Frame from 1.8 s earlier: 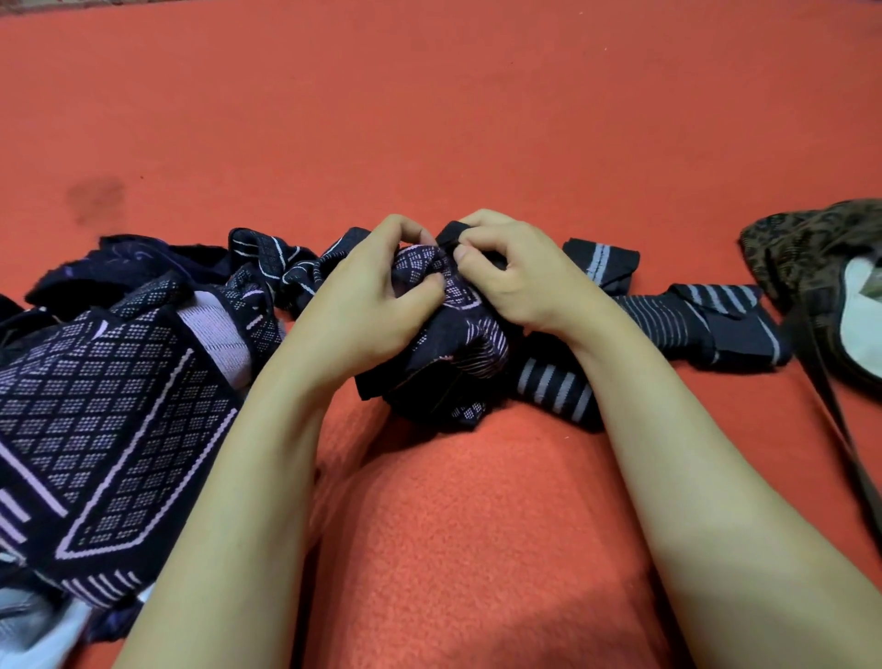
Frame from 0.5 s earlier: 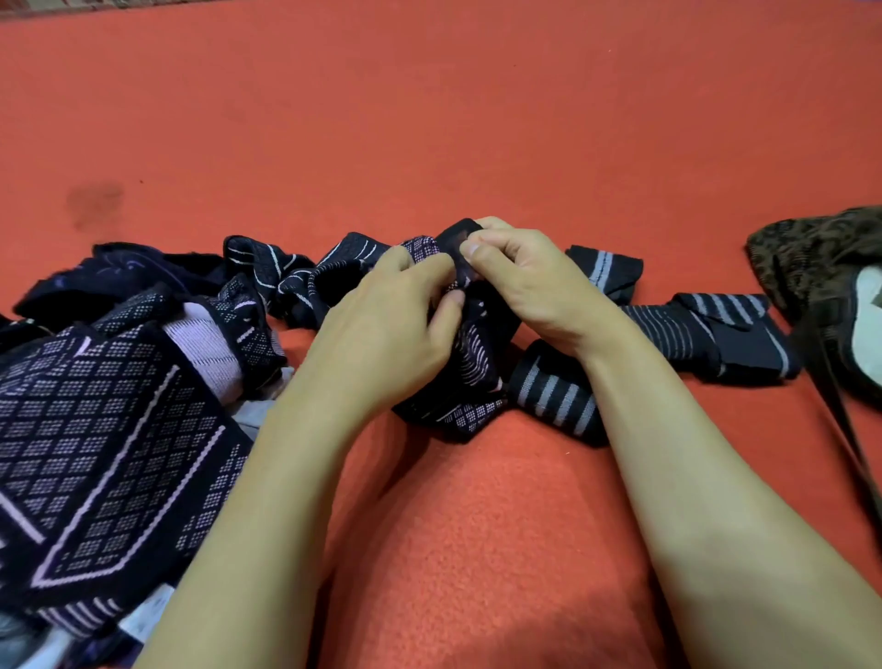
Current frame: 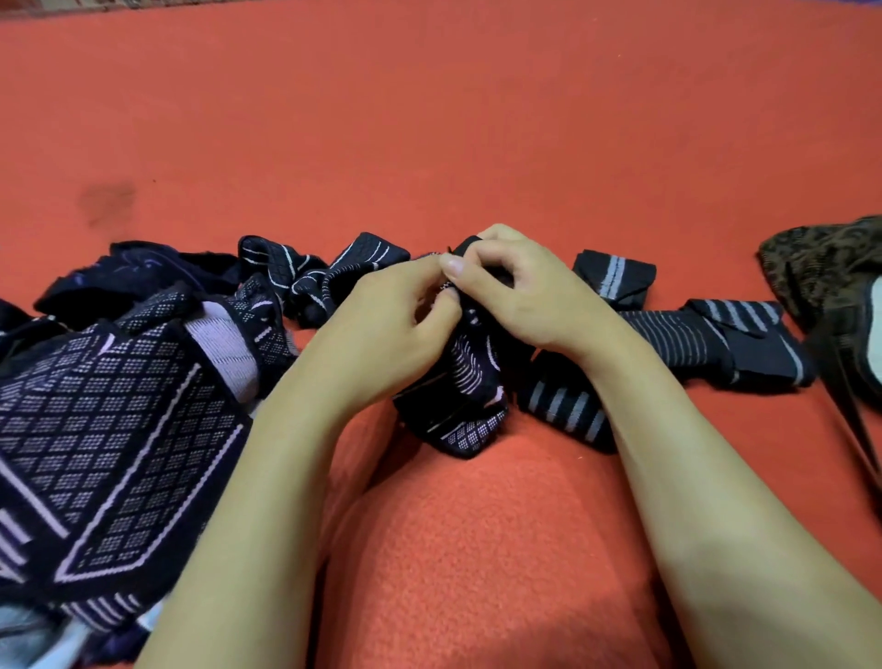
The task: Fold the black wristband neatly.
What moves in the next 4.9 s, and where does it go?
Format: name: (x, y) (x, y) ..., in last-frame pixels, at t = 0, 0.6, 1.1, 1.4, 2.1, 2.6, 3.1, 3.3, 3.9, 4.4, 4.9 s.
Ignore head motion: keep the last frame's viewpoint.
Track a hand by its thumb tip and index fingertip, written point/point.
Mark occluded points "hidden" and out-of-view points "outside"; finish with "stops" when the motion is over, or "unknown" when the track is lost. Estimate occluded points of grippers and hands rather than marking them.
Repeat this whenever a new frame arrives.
black wristband with grey double stripe: (482, 276) (483, 301) (499, 345) (487, 335) (472, 323) (484, 324) (477, 339) (475, 342) (466, 323) (462, 324) (457, 333)
black and purple patterned sock: (459, 383) (445, 378) (445, 385) (446, 386) (440, 381) (444, 397) (438, 412) (448, 422) (444, 424) (444, 423) (431, 431)
left hand: (452, 292)/(459, 313) (441, 309)/(411, 338) (441, 301)/(413, 325) (433, 300)/(406, 325) (421, 325)/(378, 352) (473, 306)/(426, 291) (444, 312)/(417, 313) (441, 319)/(424, 319) (471, 327)/(428, 323) (453, 338)/(416, 348) (437, 347)/(412, 371)
right hand: (442, 259)/(457, 301) (470, 273)/(498, 305) (438, 267)/(462, 320) (455, 276)/(462, 304) (466, 291)/(480, 323) (470, 281)/(484, 309) (447, 299)/(460, 328) (445, 302)/(451, 328) (451, 289)/(458, 322) (444, 293)/(449, 322) (438, 310)/(454, 336)

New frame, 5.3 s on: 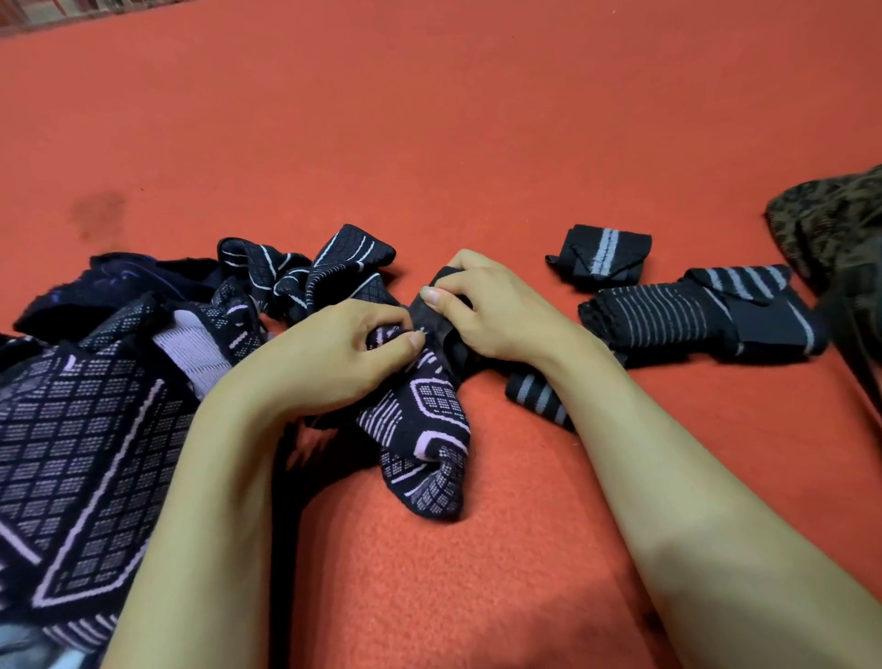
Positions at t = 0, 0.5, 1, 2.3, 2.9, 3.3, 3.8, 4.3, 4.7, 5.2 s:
black wristband with grey double stripe: (444, 324) (440, 308) (445, 310) (418, 247) (376, 242) (388, 233) (419, 211) (368, 228) (328, 259) (323, 251)
black and purple patterned sock: (418, 421) (434, 439) (433, 432) (414, 456) stops
left hand: (422, 334)/(396, 363) (447, 343)/(427, 363) (439, 330)/(407, 370) (416, 290)/(395, 222) (348, 221)/(384, 237) (386, 270)/(403, 256) (387, 260)/(385, 263) (348, 214)/(430, 254) (329, 222)/(392, 231) (332, 208)/(390, 231)
right hand: (429, 291)/(446, 323) (408, 318)/(446, 341) (431, 306)/(459, 335) (454, 205)/(463, 254) (504, 165)/(440, 218) (466, 199)/(479, 180) (484, 164)/(450, 164) (410, 201)/(418, 178) (369, 255)/(364, 231) (374, 236)/(402, 138)

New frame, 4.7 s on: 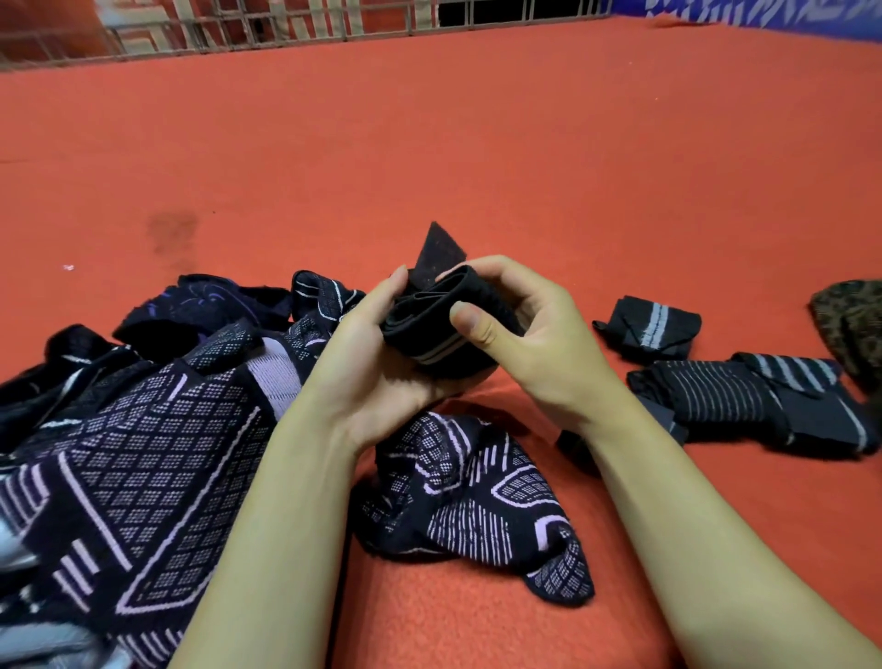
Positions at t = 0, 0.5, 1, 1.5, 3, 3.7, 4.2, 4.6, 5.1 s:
black wristband with grey double stripe: (444, 320) (450, 317) (462, 326) (424, 323) (871, 441) (799, 467) (839, 475) stops
black wristband with wide grey stripes: (655, 425) (655, 425) (655, 425) (655, 425) (666, 451) (754, 470) (730, 463) stops
black and purple grid-patterned ankle sleeve: (152, 503) (152, 503) (152, 503) (152, 503) (152, 503) (152, 503) (152, 503) (226, 491) (209, 614)
black sock with white lines: (412, 323) (412, 323) (412, 323) (412, 323) (412, 323) (412, 323) (412, 323) (412, 323) (467, 327)
left hand: (412, 273)/(468, 288) (422, 264)/(473, 291) (434, 284)/(484, 288) (421, 279)/(473, 278) (694, 489)/(630, 383) (742, 512)/(729, 417) (523, 462)/(562, 424) (389, 487)/(379, 442) (391, 599)/(414, 508)
right hand: (452, 311)/(448, 288) (466, 297)/(491, 210) (478, 276)/(496, 257) (416, 341)/(429, 278) outside outside (587, 387)/(559, 388) (360, 410)/(374, 405) (485, 364)/(498, 312)

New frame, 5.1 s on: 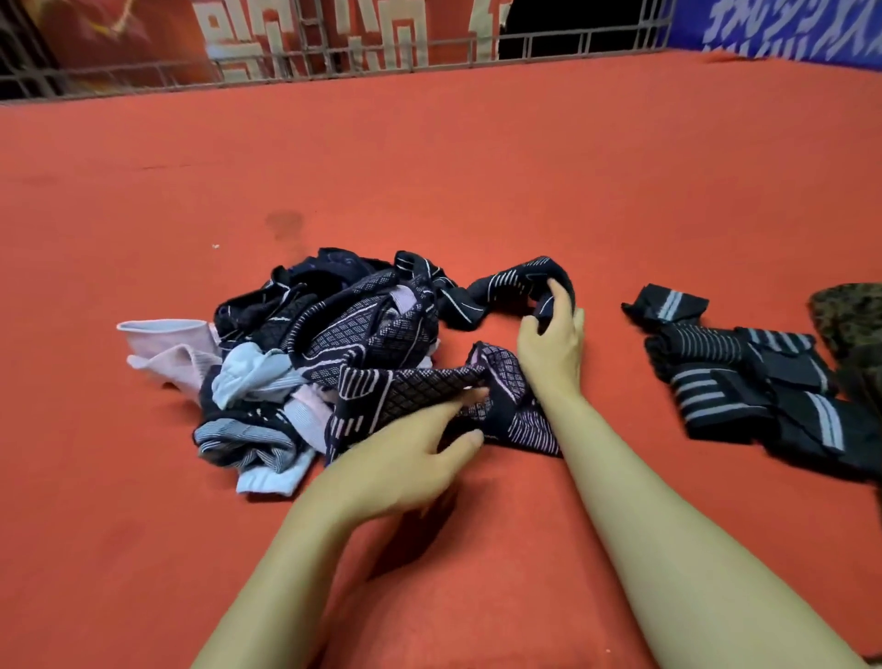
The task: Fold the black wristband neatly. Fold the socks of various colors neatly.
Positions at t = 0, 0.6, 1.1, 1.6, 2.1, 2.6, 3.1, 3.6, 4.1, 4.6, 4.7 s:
black and purple grid-patterned ankle sleeve: (393, 396) (437, 436) (467, 403) (477, 413) stops
black patterned sock with lavender lining: (375, 324) (413, 317) (508, 323) (520, 324) (516, 317) (529, 297) stops
black sock with white lines: (526, 287) (487, 327) stops
black ankle sleeve with white lines: (436, 287) (436, 287) (436, 287) (436, 287) (436, 287) (423, 278) (451, 277) (432, 312) (415, 313) (422, 297) (424, 297)
left hand: (477, 428)/(490, 386) (432, 411)/(406, 338) (459, 388)/(419, 335) (379, 392)/(371, 386) (376, 397)/(384, 372) (382, 376)/(382, 377) (403, 332)/(396, 316) (376, 302)/(384, 303) (345, 275)/(352, 306) (356, 276)/(361, 283) (362, 292)/(360, 284)
right hand: (537, 317)/(549, 282) (404, 379)/(442, 297) (529, 315)/(526, 320) (580, 323)/(611, 318) (507, 353)/(528, 318) (441, 314)/(437, 318) (476, 272)/(470, 262) (456, 276)/(440, 265) (445, 328)/(454, 256) (492, 287)/(476, 265) (492, 278)/(482, 260)

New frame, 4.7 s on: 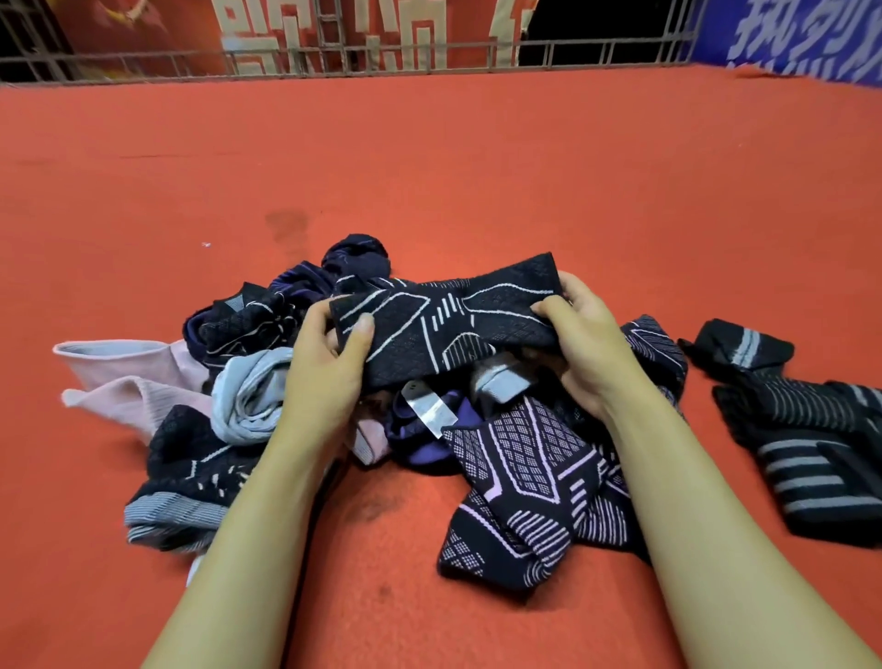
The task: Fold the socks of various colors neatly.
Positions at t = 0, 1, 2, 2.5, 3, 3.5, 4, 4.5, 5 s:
black ankle sleeve with white lines: (445, 324) (403, 351) (399, 355) (354, 336) (60, 505) outside outside stops
black ankle sleeve with grey lining: (189, 483) (189, 483) (189, 483) (189, 483) (189, 483) (189, 483) (194, 496) (201, 470) (175, 459)
left hand: (368, 315)/(367, 305) (379, 325)/(386, 309) (380, 337)/(368, 289) (338, 321)/(337, 299) (131, 495)/(140, 458) outside (13, 546)/(81, 510) (153, 512)/(129, 517) (92, 538)/(75, 480)
right hand: (531, 304)/(520, 282) (511, 245)/(476, 278) (427, 324)/(425, 306) (385, 316)/(372, 303) (198, 451)/(190, 438) (129, 642)/(20, 657) (193, 545)/(228, 479) (243, 498)/(243, 448) (264, 430)/(273, 389)

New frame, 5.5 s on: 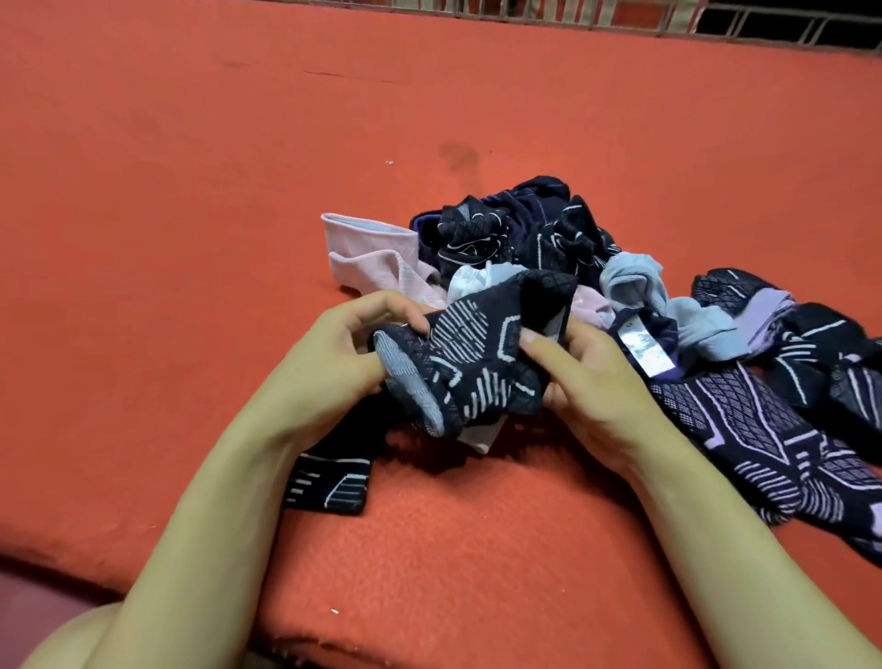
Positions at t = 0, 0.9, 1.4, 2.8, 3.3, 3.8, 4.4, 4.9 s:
black ankle sleeve with grey lining: (469, 352) (507, 351) (524, 334) (491, 374) (457, 340) (475, 358) (494, 334) (481, 324)
left hand: (425, 366)/(424, 336) (424, 349)/(434, 338) (422, 288)/(431, 348) (441, 343)/(441, 321) (408, 292)/(442, 303) (431, 325)/(444, 334) (441, 330)/(452, 299) (414, 301)/(415, 283)
right hand: (514, 329)/(500, 323) (559, 298)/(535, 310) (594, 282)/(559, 301) (566, 315)/(552, 288) (557, 303)/(503, 317) (503, 341)/(510, 296) (549, 302)/(541, 278) (520, 331)/(533, 311)

